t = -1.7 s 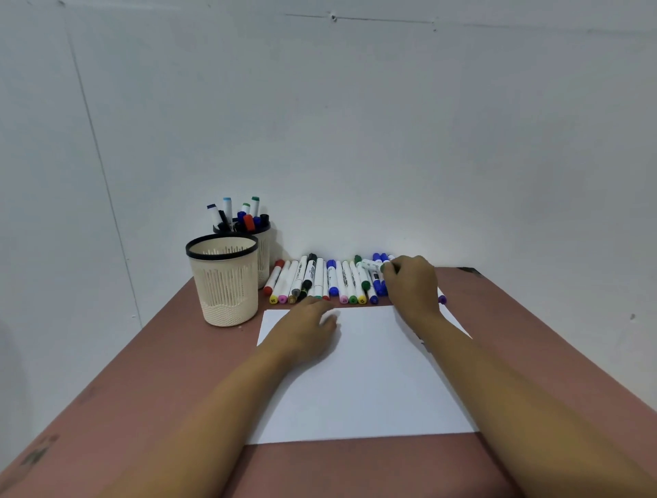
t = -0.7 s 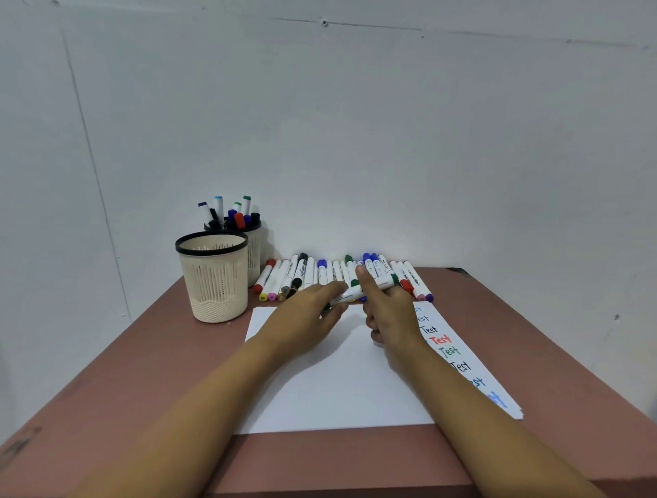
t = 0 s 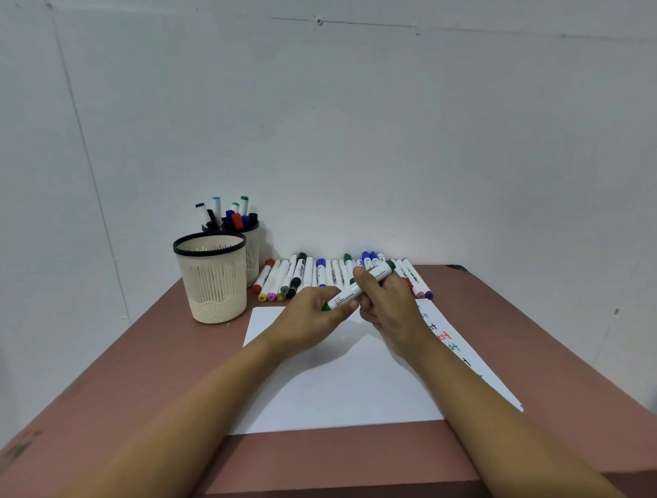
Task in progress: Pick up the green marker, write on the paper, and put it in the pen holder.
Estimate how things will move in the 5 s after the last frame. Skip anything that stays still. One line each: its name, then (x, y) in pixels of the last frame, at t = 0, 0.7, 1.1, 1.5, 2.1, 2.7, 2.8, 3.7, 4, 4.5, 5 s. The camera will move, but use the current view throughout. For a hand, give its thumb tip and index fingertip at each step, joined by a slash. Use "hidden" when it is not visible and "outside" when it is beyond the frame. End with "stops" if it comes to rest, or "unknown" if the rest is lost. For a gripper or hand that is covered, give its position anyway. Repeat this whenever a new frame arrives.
white marker with green end and bold print: (357, 287) (338, 313) (345, 317) (343, 322) (331, 309) (322, 306) (322, 306) (373, 317) (372, 273) (459, 285) (455, 303)
green marker cap: (326, 306) hidden hidden hidden (320, 308) (312, 303) (312, 303) (298, 291) (298, 290) (304, 291) (301, 328)
left hand: (356, 296)/(336, 315) (333, 314)/(328, 306) (334, 322)/(329, 322) (334, 329)/(328, 326) (326, 278)/(309, 311) (303, 280)/(295, 306) (302, 284)/(293, 303) (293, 261)/(292, 291) (297, 266)/(312, 291) (318, 289)/(298, 310) (315, 326)/(306, 336)
right hand: (354, 270)/(362, 290) (331, 316)/(331, 303) (329, 323)/(346, 320) (329, 327)/(342, 323) (320, 311)/(319, 306) (305, 308)/(316, 309) (304, 307)/(316, 306) (362, 306)/(344, 316) (366, 298)/(356, 278) (424, 277)/(420, 300) (421, 316)/(435, 326)

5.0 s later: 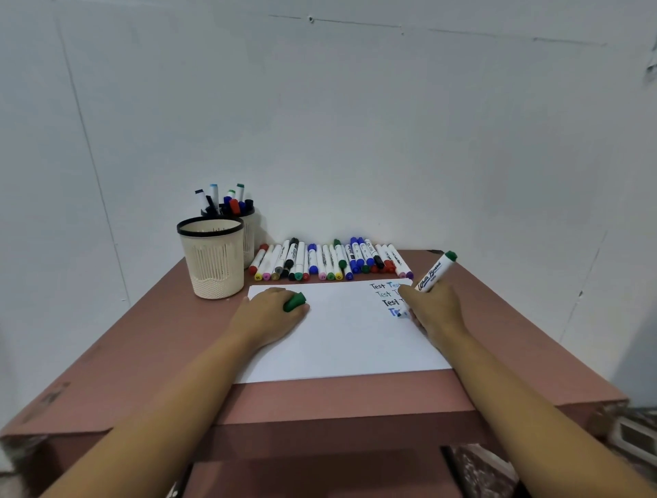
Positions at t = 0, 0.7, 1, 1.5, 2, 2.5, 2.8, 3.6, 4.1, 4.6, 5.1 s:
white marker with green end and bold print: (430, 278) (428, 281) (423, 281) (428, 281) (432, 281) (439, 279) (435, 280) (443, 279) (422, 252) (374, 263) (361, 269)
green marker cap: (295, 302) (295, 302) (294, 302) (294, 302) (294, 302) (294, 302) (294, 302) (281, 283) (296, 284) (313, 289) (327, 290)
left hand: (307, 301)/(299, 310) (306, 300)/(299, 302) (306, 300)/(300, 305) (306, 300)/(300, 302) (307, 301)/(300, 302) (307, 300)/(301, 302) (307, 300)/(300, 302) (297, 279)/(295, 286) (305, 281)/(294, 292) (323, 290)/(317, 292) (337, 290)/(332, 291)
right hand: (401, 291)/(412, 299) (400, 292)/(411, 299) (400, 294)/(412, 300) (405, 293)/(415, 300) (410, 292)/(424, 300) (416, 288)/(427, 299) (414, 290)/(425, 298) (418, 282)/(426, 290) (399, 243)/(400, 268) (353, 247)/(350, 266) (344, 251)/(346, 275)

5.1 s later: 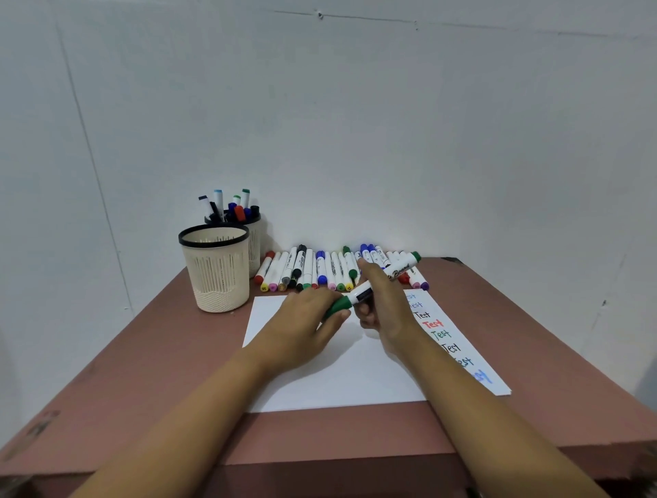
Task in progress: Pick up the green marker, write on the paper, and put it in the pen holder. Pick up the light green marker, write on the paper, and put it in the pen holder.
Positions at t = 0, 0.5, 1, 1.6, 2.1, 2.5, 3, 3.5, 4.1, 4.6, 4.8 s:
white marker with green end and bold print: (376, 283) (375, 283) (372, 280) (307, 280) (239, 179) (229, 185) hidden hidden hidden hidden hidden
green marker cap: (338, 306) (331, 301) (308, 284) (281, 265) (226, 147) (224, 163) hidden hidden hidden hidden hidden
left hand: (350, 307)/(343, 306) (348, 293)/(347, 319) (344, 287)/(347, 313) (297, 263)/(294, 264) (233, 151)/(224, 137) (228, 170)/(223, 161) (220, 202)/(231, 207) (292, 206)/(305, 197) (318, 306)/(315, 304) stops
right hand: (356, 263)/(359, 291) (354, 279)/(358, 293) (346, 265)/(349, 286) (353, 297)/(349, 295) (346, 308)/(342, 297) (344, 307)/(342, 294) (344, 307)/(342, 294) (346, 305)/(342, 297) (346, 307)/(346, 304) (348, 263)/(361, 263) (353, 263)/(359, 260)

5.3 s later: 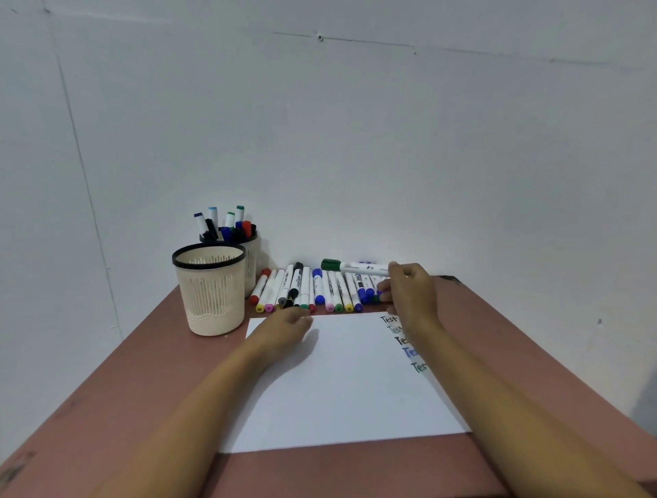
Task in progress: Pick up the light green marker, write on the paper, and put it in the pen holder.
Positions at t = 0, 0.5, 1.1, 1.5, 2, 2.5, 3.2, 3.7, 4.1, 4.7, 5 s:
plain white marker with light green end: (359, 268) (356, 307) (365, 305) (359, 302) (355, 304) (403, 299) (457, 321) (448, 327) (447, 329) (453, 328) (461, 328)
light green marker cap: (331, 265) (326, 323) (327, 323) (327, 323) (317, 322) (300, 310) hidden hidden hidden hidden hidden
left hand: (310, 314)/(311, 306) (340, 323)/(335, 329) (349, 315)/(336, 325) (355, 315)/(349, 323) (349, 316)/(343, 319) (297, 308)/(305, 297) (308, 341)/(309, 332) (301, 340)/(309, 331) stops
right hand: (394, 264)/(388, 272) (371, 285)/(366, 300) (353, 288)/(361, 310) (351, 286)/(359, 307) (344, 292)/(344, 301) (392, 283)/(382, 290) (426, 334)/(437, 343) (423, 340)/(433, 351) (423, 339)/(436, 353) (429, 337)/(443, 353) (438, 334)/(450, 352)

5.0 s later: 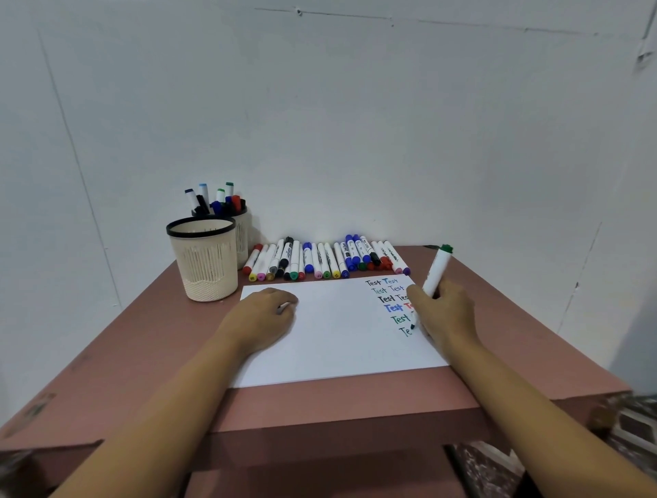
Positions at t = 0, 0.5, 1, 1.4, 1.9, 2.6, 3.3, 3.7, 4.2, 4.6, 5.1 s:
plain white marker with light green end: (433, 280) (432, 279) (434, 278) (441, 277) (440, 277) (359, 255) (345, 263) (343, 262) (346, 274) (350, 266) (339, 263)
light green marker cap: hidden hidden hidden hidden (266, 295) (301, 291) (305, 278) (310, 281) (306, 287) (314, 281) (303, 280)
left hand: (290, 300)/(299, 295) (289, 301)/(298, 294) (289, 301)/(299, 295) (283, 305)/(293, 290) (270, 295)/(274, 292) (316, 294)/(298, 276) (320, 278)/(320, 276) (312, 265)/(318, 290) (322, 276)/(317, 288) (305, 258)/(314, 285) (311, 263)/(309, 282)
right hand: (414, 288)/(424, 303) (413, 288)/(425, 304) (416, 288)/(429, 303) (421, 286)/(432, 301) (420, 280)/(424, 287) (337, 250)/(340, 265) (322, 258)/(325, 268) (319, 261)/(320, 270) (357, 237)/(347, 271) (340, 263)/(340, 273) (329, 245)/(327, 269)

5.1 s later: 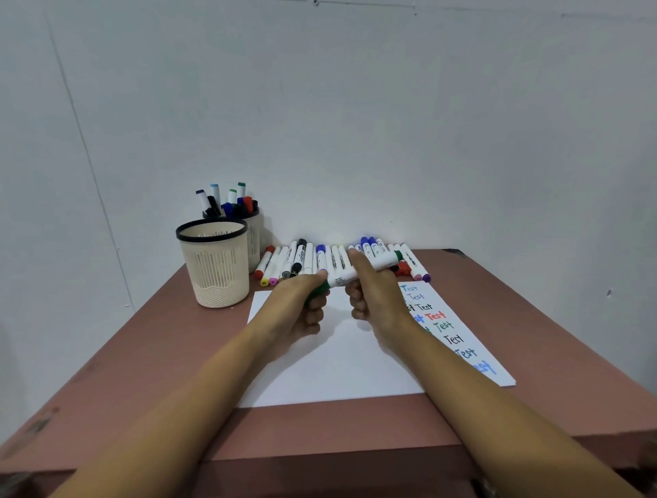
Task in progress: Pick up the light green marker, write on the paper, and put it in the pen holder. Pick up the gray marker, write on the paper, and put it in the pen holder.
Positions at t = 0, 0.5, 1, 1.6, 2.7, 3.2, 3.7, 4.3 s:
plain white marker with light green end: (356, 272) (294, 265) (249, 180) (235, 197) hidden hidden hidden hidden
light green marker cap: (318, 290) (275, 248) (233, 148) (230, 177) hidden hidden hidden hidden
slim white marker with gray cap: (289, 262) (289, 262) (289, 262) (289, 262) (289, 262) (289, 262) (289, 262) (297, 249)
left hand: (327, 271)/(324, 292) (287, 252)/(286, 251) (239, 152)/(232, 125) (230, 183)/(233, 169) (288, 209)/(293, 200) (311, 302)/(309, 303) (311, 304)/(308, 307) (301, 295)/(315, 293)
right hand: (346, 252)/(344, 278) (354, 286)/(358, 273) (346, 306)/(346, 292) (345, 305)/(345, 289) (346, 298)/(344, 295) (350, 299)/(349, 302) (280, 260)/(281, 266) (299, 227)/(297, 229)

